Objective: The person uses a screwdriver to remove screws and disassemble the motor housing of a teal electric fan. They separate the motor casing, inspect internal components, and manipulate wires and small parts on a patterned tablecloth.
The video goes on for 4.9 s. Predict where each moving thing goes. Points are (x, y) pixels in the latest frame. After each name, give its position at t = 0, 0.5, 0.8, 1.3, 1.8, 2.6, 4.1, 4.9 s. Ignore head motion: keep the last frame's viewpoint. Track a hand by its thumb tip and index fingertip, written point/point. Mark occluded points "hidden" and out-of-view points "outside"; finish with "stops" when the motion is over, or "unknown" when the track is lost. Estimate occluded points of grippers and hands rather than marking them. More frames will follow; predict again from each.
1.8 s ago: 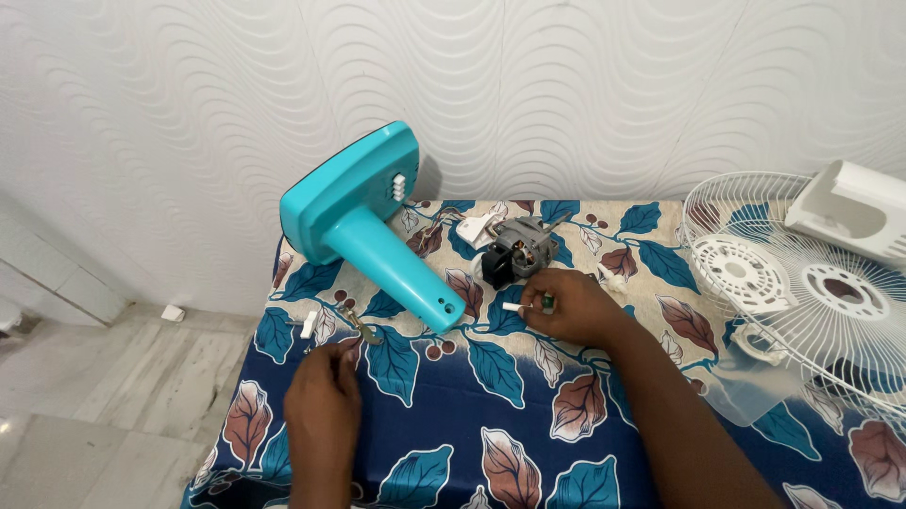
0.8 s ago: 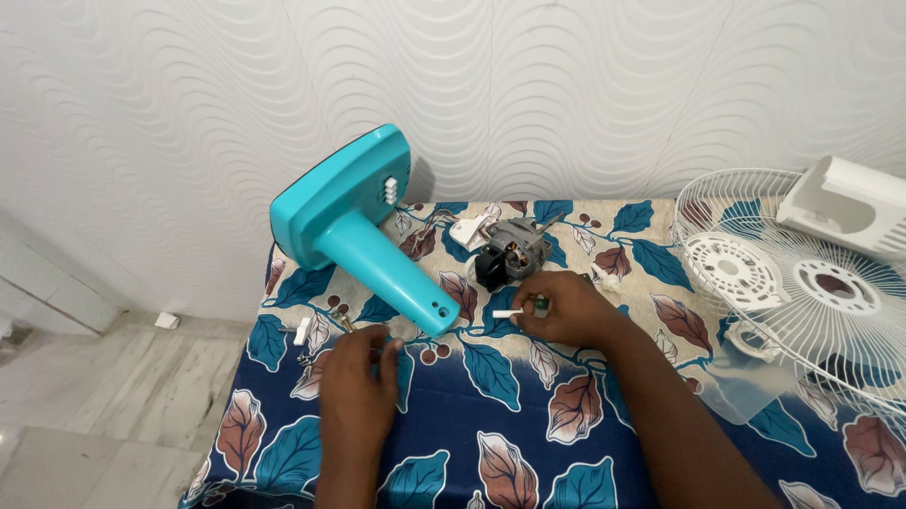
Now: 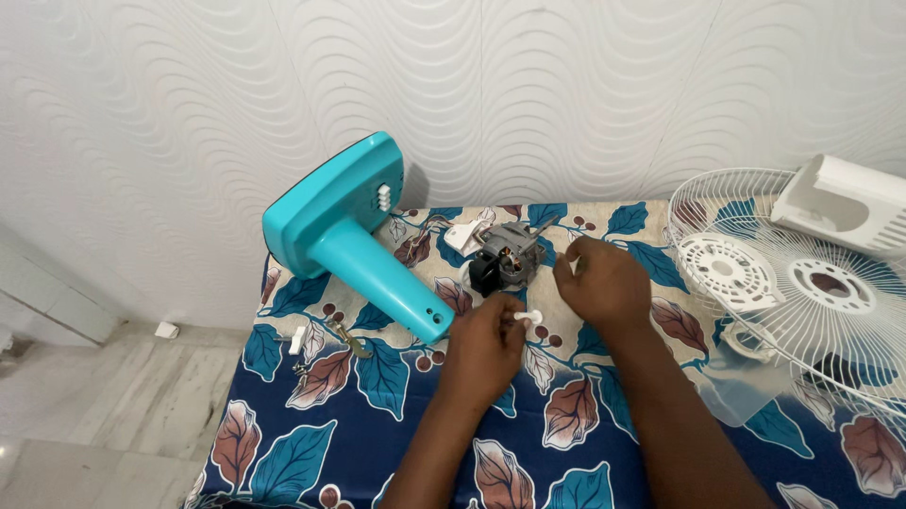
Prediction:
grey fan motor with black gearbox: (504, 257) (504, 257) (504, 257) (504, 257) (504, 257) (499, 257) (513, 233) (506, 246)
small white plastic pin: (527, 317) (558, 324) (581, 324) hidden hidden (652, 269) stops
left hand: (528, 319)/(519, 306) (555, 330)/(548, 319) (576, 333)/(569, 317) (607, 339)/(596, 318) (483, 230)/(474, 241) (462, 226)/(462, 219) (457, 221)/(479, 217) (480, 231)/(481, 232)
right hand: (557, 261)/(570, 257) (584, 286)/(592, 272) (611, 287)/(628, 271) (596, 257)/(611, 256) (567, 254)/(579, 252) (487, 275)/(530, 235) (538, 257)/(527, 254) (533, 266)/(520, 266)

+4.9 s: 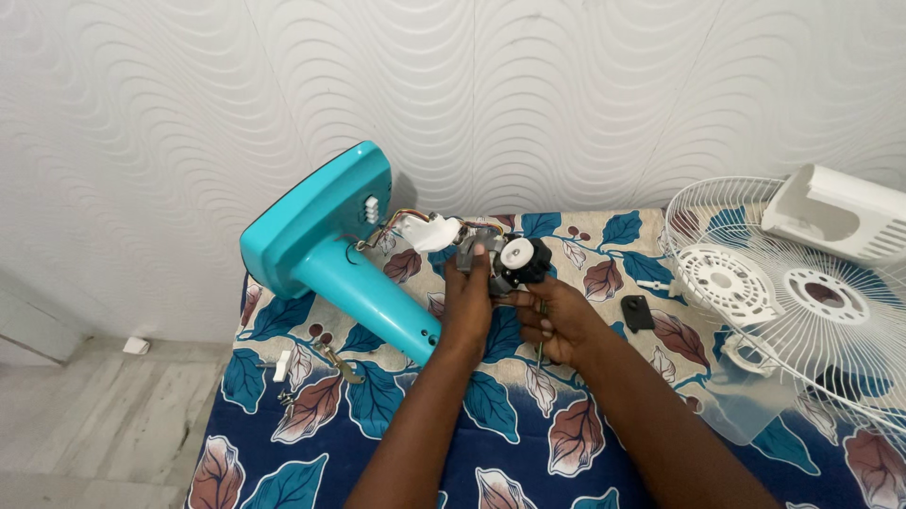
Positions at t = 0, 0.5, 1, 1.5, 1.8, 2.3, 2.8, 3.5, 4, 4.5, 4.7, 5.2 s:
green-handled screwdriver: (539, 328) (542, 334) (547, 314) (550, 327) (556, 312) (565, 287) (550, 278) (537, 284) stops
left hand: (476, 246)/(476, 245) (474, 249)/(468, 248) (453, 255)/(458, 250) (463, 252)/(475, 240) (476, 252)/(485, 250) (471, 255)/(472, 250) (472, 254)/(467, 249) (474, 252)/(464, 252) stops
right hand: (530, 280)/(517, 280) (526, 275)/(515, 279) (534, 271)/(518, 285) (538, 273)/(522, 250) (534, 270)/(520, 253) (598, 244)/(567, 253) (537, 268)/(544, 269) (520, 275)/(528, 270) (512, 282)/(529, 270) (524, 268)/(527, 266) (522, 273)/(528, 268) (515, 275)/(526, 264)

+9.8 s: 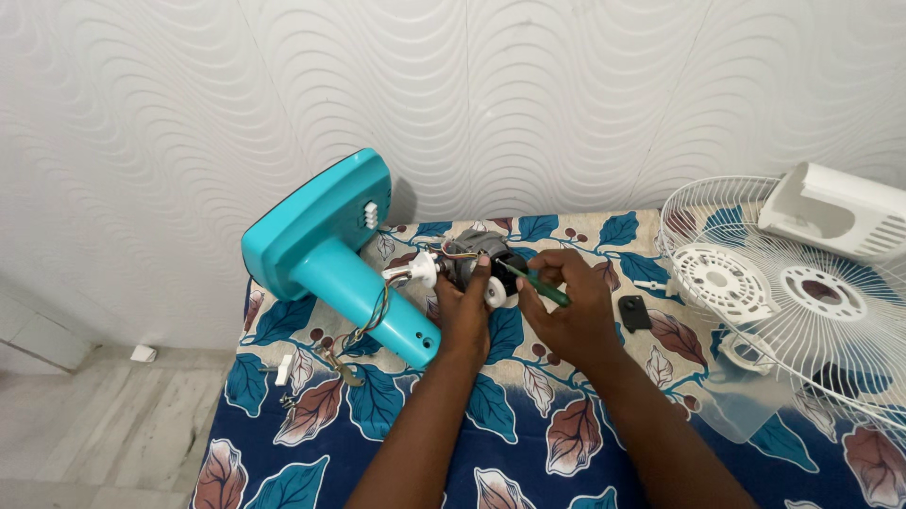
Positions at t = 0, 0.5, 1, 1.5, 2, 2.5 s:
right hand: (519, 285)/(535, 267) (523, 283)/(536, 263) (531, 295)/(528, 279) (521, 277)/(537, 271) (531, 271)/(536, 260) (530, 273)/(542, 264)

